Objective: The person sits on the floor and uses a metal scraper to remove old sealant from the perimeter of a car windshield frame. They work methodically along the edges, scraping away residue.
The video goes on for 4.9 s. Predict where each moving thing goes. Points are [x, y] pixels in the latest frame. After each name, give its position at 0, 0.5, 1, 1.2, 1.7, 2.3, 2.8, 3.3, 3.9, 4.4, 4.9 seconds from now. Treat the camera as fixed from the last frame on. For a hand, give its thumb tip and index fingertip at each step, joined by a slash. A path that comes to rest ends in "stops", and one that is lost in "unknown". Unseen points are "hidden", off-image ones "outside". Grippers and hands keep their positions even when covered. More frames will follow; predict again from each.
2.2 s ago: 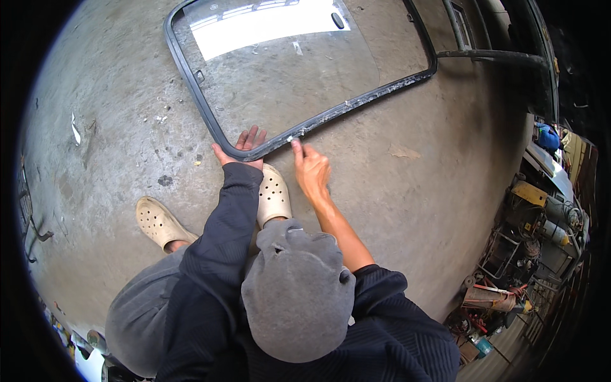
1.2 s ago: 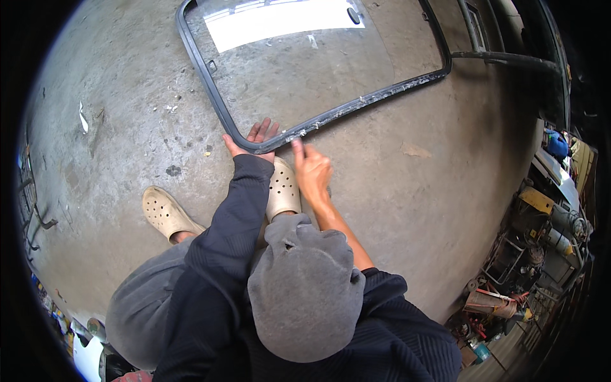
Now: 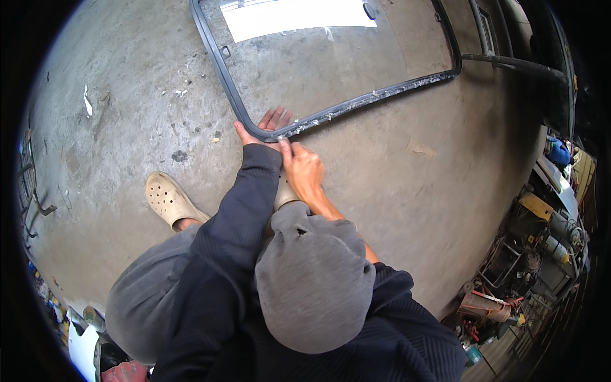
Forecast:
metal scraper: [284, 140] [287, 140] [278, 143] [269, 141] [341, 110] [332, 114] [324, 115] [318, 117] [337, 115] [336, 116] [319, 117]
right hand: [286, 142]/[295, 153] [284, 142]/[295, 151] [276, 144]/[290, 151] [273, 142]/[285, 149] [340, 113]/[340, 122] [336, 113]/[338, 123] [333, 112]/[336, 123] [326, 115]/[329, 124] [329, 118]/[333, 128] [334, 117]/[336, 132] [318, 118]/[324, 132]

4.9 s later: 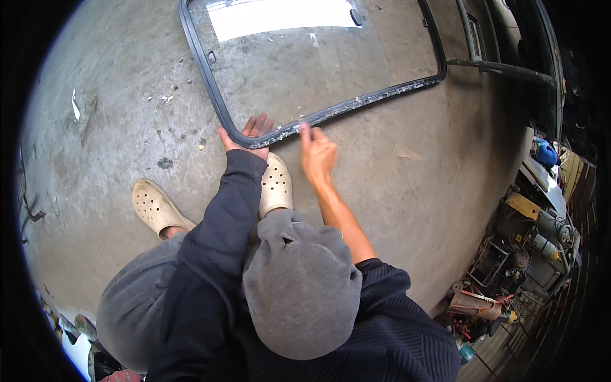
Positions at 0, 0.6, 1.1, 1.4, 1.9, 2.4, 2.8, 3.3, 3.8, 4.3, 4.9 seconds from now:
metal scraper: [304, 123] [296, 123] [321, 118] [300, 126] [298, 123] [304, 119] [305, 122] [305, 129] [282, 133] [276, 133] [290, 126]
right hand: [303, 124]/[308, 138] [297, 124]/[302, 137] [315, 119]/[319, 132] [304, 125]/[308, 137] [298, 124]/[303, 137] [296, 123]/[300, 136] [306, 122]/[308, 137] [299, 131]/[303, 145] [288, 131]/[291, 143] [283, 130]/[289, 140] [282, 130]/[286, 143]

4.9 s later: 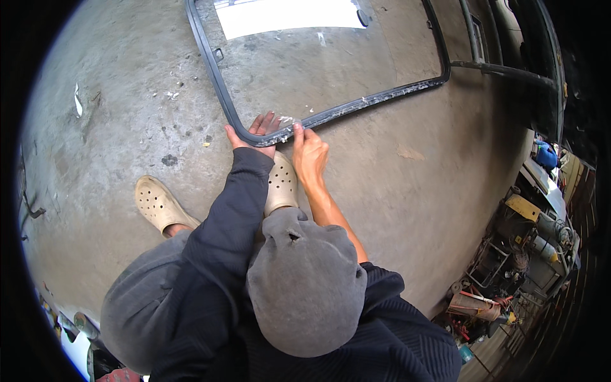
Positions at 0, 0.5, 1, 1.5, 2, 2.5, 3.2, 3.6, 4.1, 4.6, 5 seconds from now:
metal scraper: [297, 123] [294, 123] [292, 126] [279, 135] [270, 136] [289, 126] [280, 136] [282, 131] [273, 136] [282, 138] [297, 130]
right hand: [289, 127]/[292, 140] [286, 126]/[294, 139] [289, 127]/[295, 139] [284, 133]/[290, 144] [276, 133]/[285, 144] [291, 128]/[296, 138] [282, 136]/[290, 147] [283, 134]/[292, 143] [269, 140]/[280, 147] [283, 137]/[292, 148] [303, 128]/[308, 141]

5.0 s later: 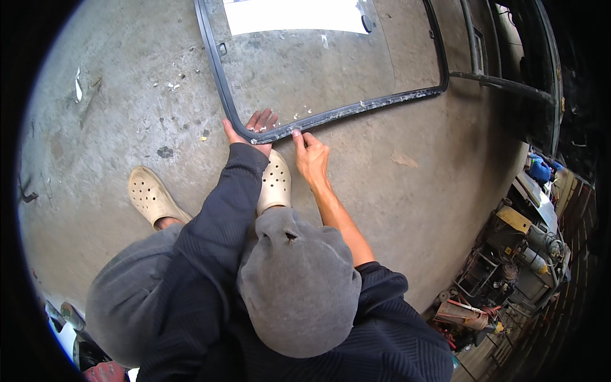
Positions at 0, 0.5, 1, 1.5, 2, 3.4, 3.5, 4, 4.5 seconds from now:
metal scraper: [295, 131] [299, 126] [345, 109] [349, 110] [365, 103] [372, 108] [356, 108] [358, 107] [362, 107]
right hand: [302, 129]/[305, 143] [309, 124]/[312, 132] [344, 112]/[346, 125] [349, 111]/[350, 121] [360, 105]/[360, 116] [363, 109]/[364, 120] [362, 106]/[363, 115] [364, 105]/[367, 115] [367, 107]/[368, 117]

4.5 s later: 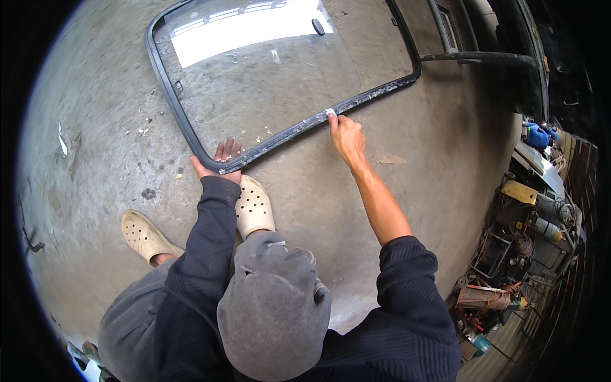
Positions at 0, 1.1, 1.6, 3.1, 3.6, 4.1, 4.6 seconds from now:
black-framed car window: [280, 65] [278, 65] [279, 65] [282, 65] [278, 65] [272, 65] [239, 91]
metal scraper: [330, 114] [308, 122] [309, 121] [304, 124] [296, 180] [318, 191] [331, 207]
left hand: [189, 154]/[222, 143] [187, 154]/[222, 144] [188, 155]/[221, 144] [187, 155]/[222, 144] [187, 154]/[222, 144] [165, 149]/[198, 142] [116, 178]/[133, 175]
right hand: [334, 112]/[340, 122] [317, 118]/[323, 127] [315, 121]/[321, 131] [299, 126]/[306, 137] [289, 145]/[287, 168] [319, 145]/[315, 178] [315, 178]/[320, 193]

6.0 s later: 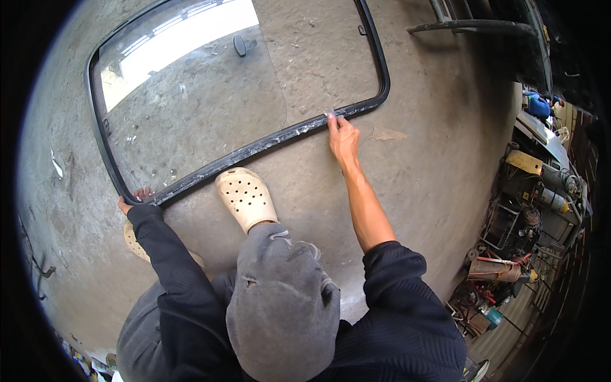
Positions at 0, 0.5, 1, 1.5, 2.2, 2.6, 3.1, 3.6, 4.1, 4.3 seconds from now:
metal scraper: [330, 116] [324, 119] [314, 122] [298, 130] [285, 135] [304, 124] [302, 126] [298, 129] [290, 135] [284, 137]
left hand: [119, 196]/[134, 192] [120, 196]/[136, 192] [123, 197]/[138, 193] [123, 197]/[139, 193] [126, 198]/[142, 193] [127, 198]/[143, 194] [128, 198]/[144, 194] [134, 198]/[149, 193] stops
right hand: [334, 114]/[338, 122] [333, 115]/[337, 122] [318, 120]/[324, 131] [303, 128]/[309, 138] [291, 132]/[298, 142] [297, 128]/[302, 139] [297, 129]/[302, 140] [300, 129]/[305, 140] [295, 132]/[302, 142] [288, 136]/[296, 145]

